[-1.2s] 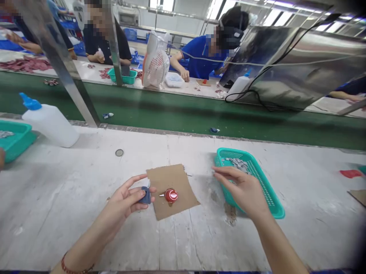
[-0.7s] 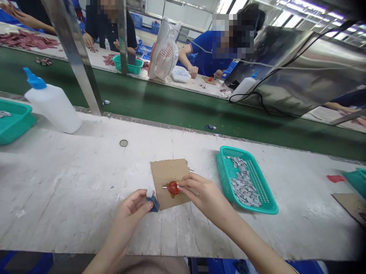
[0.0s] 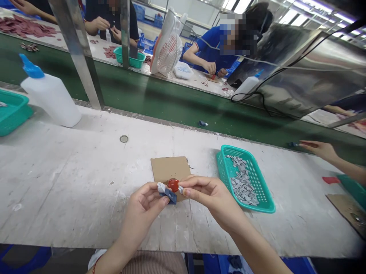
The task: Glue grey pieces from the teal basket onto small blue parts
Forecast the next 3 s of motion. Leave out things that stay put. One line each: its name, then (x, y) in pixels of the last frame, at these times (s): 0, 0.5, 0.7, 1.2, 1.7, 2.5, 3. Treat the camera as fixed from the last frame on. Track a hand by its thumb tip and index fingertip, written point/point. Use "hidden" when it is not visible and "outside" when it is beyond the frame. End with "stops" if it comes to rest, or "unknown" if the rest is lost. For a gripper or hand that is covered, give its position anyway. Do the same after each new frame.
small blue part with white tip: (169, 194) (169, 196) (169, 197) (174, 196) (200, 132) (194, 121) (192, 117)
small grey piece: (181, 190) (173, 197) (173, 198) hidden hidden hidden hidden
small blue part with white tip: (204, 123) (204, 123) (204, 123) (204, 123) (204, 123) (174, 112) (166, 108)
left hand: (169, 195)/(168, 187) (171, 197)/(170, 191) (170, 199)/(169, 192) (176, 198)/(175, 193) (163, 159)/(171, 153) (170, 116)/(174, 110) (166, 113)/(167, 109)
right hand: (181, 189)/(178, 187) (175, 197)/(171, 196) (174, 200)/(172, 199) (179, 187)/(172, 190) (206, 125)/(195, 129) (196, 114)/(195, 120) (199, 113)/(198, 116)

